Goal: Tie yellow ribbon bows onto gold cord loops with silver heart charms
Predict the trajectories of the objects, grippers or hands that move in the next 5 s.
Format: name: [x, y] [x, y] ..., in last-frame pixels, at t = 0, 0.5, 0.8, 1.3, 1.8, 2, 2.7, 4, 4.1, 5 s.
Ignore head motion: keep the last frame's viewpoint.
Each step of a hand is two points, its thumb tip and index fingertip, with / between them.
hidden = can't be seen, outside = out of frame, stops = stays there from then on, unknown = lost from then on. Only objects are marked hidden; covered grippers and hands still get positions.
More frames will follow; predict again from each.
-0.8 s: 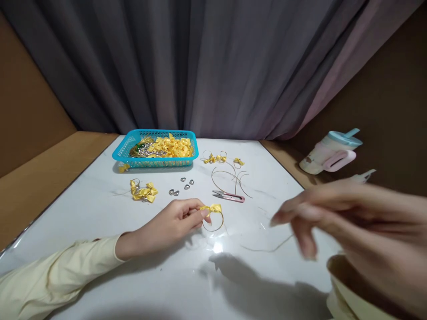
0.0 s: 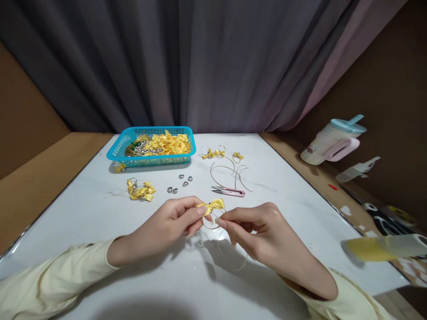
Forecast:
yellow ribbon bow with gold loop and heart charm: [212, 208] [211, 207] [210, 207] [212, 204] [212, 206] [211, 206] [208, 202] [205, 207] [204, 208] [199, 214]
needle with pale yellow thread: [232, 253] [223, 249] [219, 243] hidden hidden hidden hidden hidden hidden [198, 243]
left hand: [207, 206]/[208, 224] [205, 201]/[198, 224] [206, 201]/[197, 222] [205, 200]/[197, 217] [205, 201]/[194, 216] [205, 203]/[194, 217] [203, 201]/[202, 221] [202, 212]/[191, 227] [201, 215]/[190, 229] [202, 212]/[193, 231]
right hand: [220, 219]/[219, 238] [217, 219]/[219, 239] [217, 221]/[211, 234] [217, 221]/[208, 225] [219, 223]/[208, 230] [220, 224]/[209, 231] [218, 222]/[211, 220] [212, 210]/[212, 187] [210, 207]/[205, 190] [217, 208]/[212, 225]

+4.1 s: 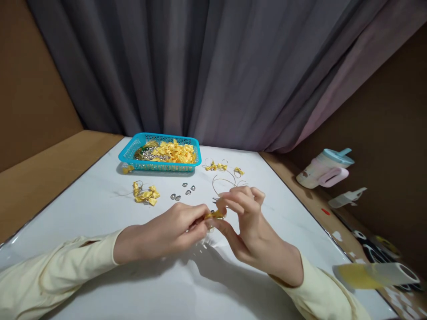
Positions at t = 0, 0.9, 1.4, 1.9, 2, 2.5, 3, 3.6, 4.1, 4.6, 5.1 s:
yellow ribbon bow with gold loop and heart charm: [213, 215] [209, 220] [208, 218] [205, 217] [209, 227] [212, 231] [213, 237] [210, 241] [214, 241] [214, 237] [211, 233]
needle with pale yellow thread: hidden [210, 245] [208, 251] [205, 252] [213, 219] [247, 199] [281, 187] [278, 189] [257, 201] [223, 244] [218, 255]
left hand: [208, 222]/[198, 234] [211, 219]/[201, 235] [214, 216]/[201, 229] [210, 221]/[200, 232] [206, 225]/[200, 236] [207, 232]/[194, 240] [209, 240]/[194, 245] [204, 243]/[191, 247] [213, 240]/[197, 251] [213, 234]/[203, 249] [208, 236]/[198, 246]
right hand: [218, 215]/[219, 199] [226, 217]/[223, 229] [210, 211]/[222, 225] [216, 205]/[227, 224] [225, 192]/[237, 214] [275, 160]/[287, 189] [326, 141]/[338, 171] [340, 138]/[350, 165] [273, 163]/[262, 161] [226, 228]/[221, 233] [217, 240]/[218, 249]

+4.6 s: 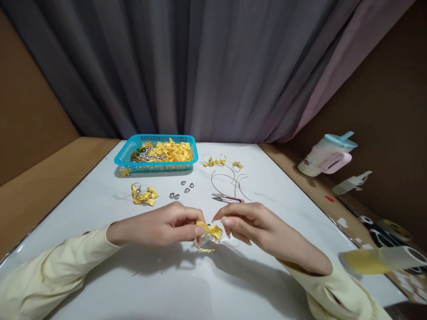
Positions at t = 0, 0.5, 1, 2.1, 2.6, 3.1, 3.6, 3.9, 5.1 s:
yellow ribbon bow with gold loop and heart charm: [209, 233] [207, 230] [213, 229] [204, 222] [209, 214] [211, 214] [213, 215] [209, 210] [208, 211]
needle with pale yellow thread: [218, 240] [214, 251] [222, 243] [277, 200] [215, 235] [217, 245] [217, 247] [211, 244] [199, 243]
left hand: [207, 230]/[198, 246] [203, 233]/[194, 244] [209, 221]/[198, 248] [203, 222]/[189, 233] [208, 219]/[191, 238] [209, 221]/[195, 245] [209, 223]/[198, 247] [207, 217]/[188, 240] [208, 216]/[185, 241]
right hand: [220, 223]/[216, 229] [211, 236]/[214, 245] [216, 230]/[219, 238] [363, 162]/[361, 124] [208, 230]/[208, 234] [209, 228]/[205, 245] [209, 226]/[206, 247] [206, 228]/[202, 233] [209, 227]/[209, 230]

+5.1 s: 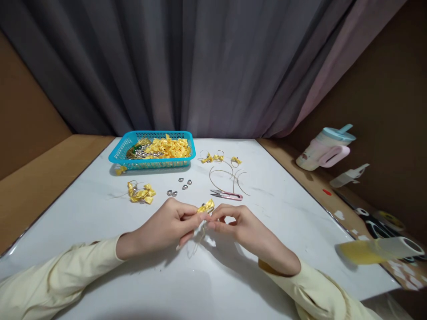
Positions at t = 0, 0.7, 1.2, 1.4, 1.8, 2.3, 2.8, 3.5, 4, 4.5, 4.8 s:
yellow ribbon bow with gold loop and heart charm: [206, 208] [207, 232] [208, 216] [208, 215] [209, 232] [207, 211] [202, 202] [203, 201] [208, 203] stops
needle with pale yellow thread: [197, 240] [214, 254] [217, 244] [215, 242] [220, 244] [215, 244] [219, 227] [201, 228] [203, 232] stops
left hand: [206, 213]/[183, 239] [202, 239]/[190, 256] [206, 225]/[187, 247] [205, 223]/[186, 246] [206, 241]/[194, 259] [204, 223]/[194, 246] [201, 209]/[185, 237] [203, 208]/[182, 235] [209, 211]/[189, 237] [212, 207]/[195, 232] [210, 207]/[188, 233]
right hand: [207, 224]/[207, 227] [212, 223]/[216, 232] [226, 217]/[232, 223] [224, 239]/[229, 245] [215, 221]/[218, 229] [224, 229]/[229, 236] [223, 208]/[229, 223] [201, 228]/[200, 235] [206, 221]/[211, 241] [206, 221]/[208, 241] [203, 223]/[210, 241]

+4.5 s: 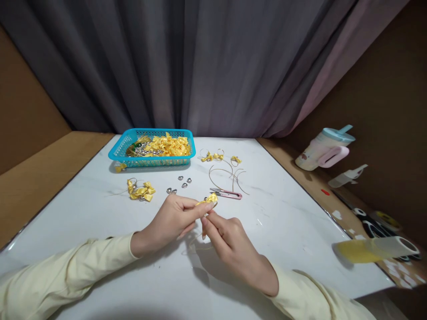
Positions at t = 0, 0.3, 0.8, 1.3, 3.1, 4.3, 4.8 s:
yellow ribbon bow with gold loop and heart charm: [209, 200] [207, 200] [207, 201] [207, 228] [208, 244] [205, 244] [203, 246]
needle with pale yellow thread: [204, 230] [201, 229] hidden hidden [233, 216] [210, 235] [208, 235]
left hand: [212, 205]/[195, 229] [209, 204]/[188, 230] [209, 205]/[185, 232] [208, 227]/[185, 233] [210, 249]/[184, 262] [210, 247]/[203, 263] [207, 251]/[197, 266]
right hand: [206, 219]/[208, 238] [203, 221]/[210, 238] [207, 215]/[221, 222] [211, 218]/[212, 201] [251, 180]/[254, 174] [211, 237]/[225, 245] [210, 236]/[225, 242]

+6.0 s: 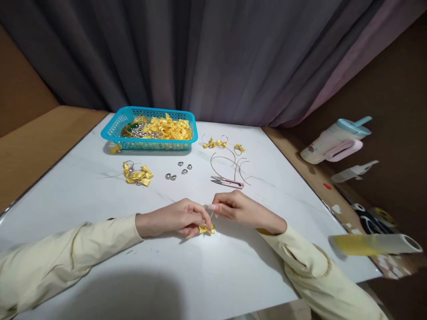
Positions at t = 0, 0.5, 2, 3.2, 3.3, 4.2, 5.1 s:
yellow ribbon bow with gold loop and heart charm: [207, 229] [201, 233] [205, 208] [206, 206] [207, 208] [203, 209] [208, 213]
pink thread snips: [228, 182] [225, 180] [220, 212] [220, 212] [233, 203] [235, 197] [235, 197]
needle with pale yellow thread: [211, 216] [218, 211] [215, 197] [215, 193] [214, 190] hidden hidden
left hand: [209, 223]/[211, 230] [215, 225]/[217, 236] [209, 199]/[216, 201] [208, 195]/[215, 198] [204, 189]/[211, 192] [204, 211]/[209, 215] [202, 217]/[203, 220]
right hand: [208, 206]/[218, 218] [228, 182]/[224, 186] [218, 213]/[221, 220] [218, 213]/[223, 220] [227, 206]/[234, 211] [209, 211]/[210, 213] [212, 203]/[213, 212]

